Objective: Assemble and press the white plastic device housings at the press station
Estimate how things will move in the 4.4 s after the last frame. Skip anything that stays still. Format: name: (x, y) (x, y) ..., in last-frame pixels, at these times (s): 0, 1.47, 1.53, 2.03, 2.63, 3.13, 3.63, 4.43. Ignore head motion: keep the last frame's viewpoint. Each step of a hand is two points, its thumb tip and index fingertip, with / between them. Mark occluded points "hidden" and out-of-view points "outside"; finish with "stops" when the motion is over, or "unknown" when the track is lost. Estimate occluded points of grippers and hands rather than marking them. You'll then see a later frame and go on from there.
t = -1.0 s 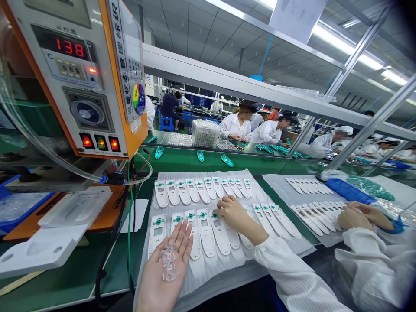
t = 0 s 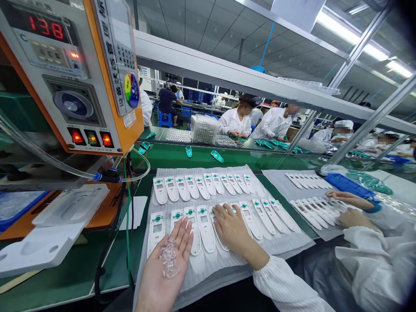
right hand: (216, 220)/(212, 209) (210, 222)/(204, 213) (202, 230)/(196, 224) (180, 245)/(175, 250) (181, 244)/(178, 251) (182, 245)/(178, 248) (182, 243)/(182, 248) (199, 212)/(199, 213)

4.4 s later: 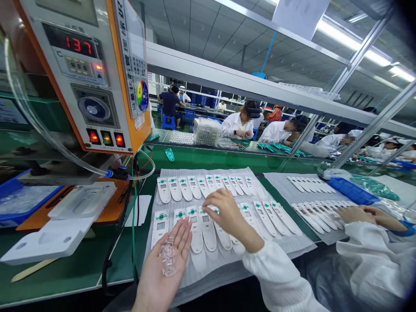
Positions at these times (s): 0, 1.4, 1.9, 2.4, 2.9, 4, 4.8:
bunch of small clear plastic parts: (168, 257) (162, 259) (169, 259) (168, 261) (169, 262) (157, 264) (153, 264)
left hand: (169, 237)/(179, 222) (163, 237)/(174, 222) (167, 236)/(178, 223) (169, 237)/(178, 224) (167, 238)/(177, 222) (153, 241)/(165, 225) (151, 242)/(163, 224)
right hand: (201, 211)/(201, 212) (210, 208)/(202, 213) (182, 243)/(177, 245) (172, 255)/(172, 255) (178, 253)/(177, 254) (192, 208)/(193, 212) (193, 207)/(194, 213)

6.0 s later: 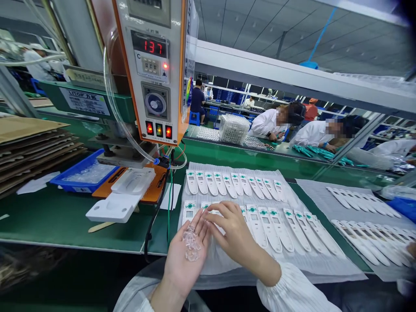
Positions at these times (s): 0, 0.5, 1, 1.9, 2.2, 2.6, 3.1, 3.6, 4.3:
bunch of small clear plastic parts: (192, 244) (193, 248) (192, 248) (181, 250) (179, 249) (179, 249) (180, 249) (184, 247) (187, 249)
left hand: (190, 223)/(199, 210) (194, 225)/(198, 215) (192, 225)/(199, 214) (179, 228)/(189, 215) (178, 228)/(188, 214) (178, 228)/(189, 214) (178, 227)/(189, 213) (185, 223)/(194, 209) (188, 226)/(195, 210)
right hand: (209, 220)/(202, 218) (197, 227)/(191, 231) (202, 223)/(202, 225) (207, 204)/(207, 206) (207, 205)/(207, 207) (207, 204)/(207, 207) (210, 205)/(203, 205) (188, 239)/(186, 239) (195, 231)/(195, 231)

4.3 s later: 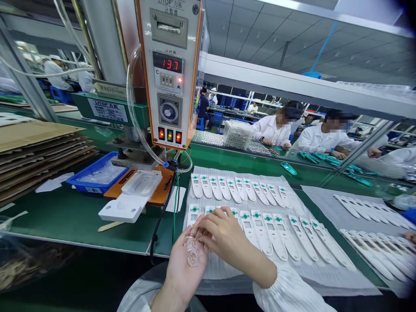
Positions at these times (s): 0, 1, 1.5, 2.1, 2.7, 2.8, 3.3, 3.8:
bunch of small clear plastic parts: (193, 250) (192, 251) (186, 253) (181, 256) (180, 257) (180, 256) (179, 256) (179, 250)
left hand: (194, 228)/(200, 212) (192, 228)/(199, 215) (185, 230)/(193, 218) (178, 234)/(189, 222) (177, 235)/(186, 223) (177, 235)/(185, 225) (176, 234)/(185, 222) (179, 228)/(187, 218)
right hand: (201, 233)/(201, 232) (204, 230)/(205, 234) (201, 206)/(202, 208) (197, 206)/(198, 207) (198, 204)/(196, 206) (198, 204)/(195, 207) (193, 205)/(195, 209) (195, 220)/(196, 218)

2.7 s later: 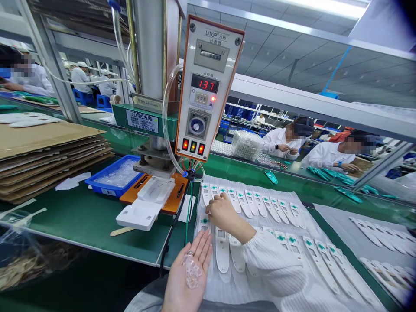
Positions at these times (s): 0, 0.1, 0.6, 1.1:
right hand: (210, 215)/(207, 216) (210, 215)/(206, 217) (205, 215)/(206, 219) (209, 232)/(209, 229)

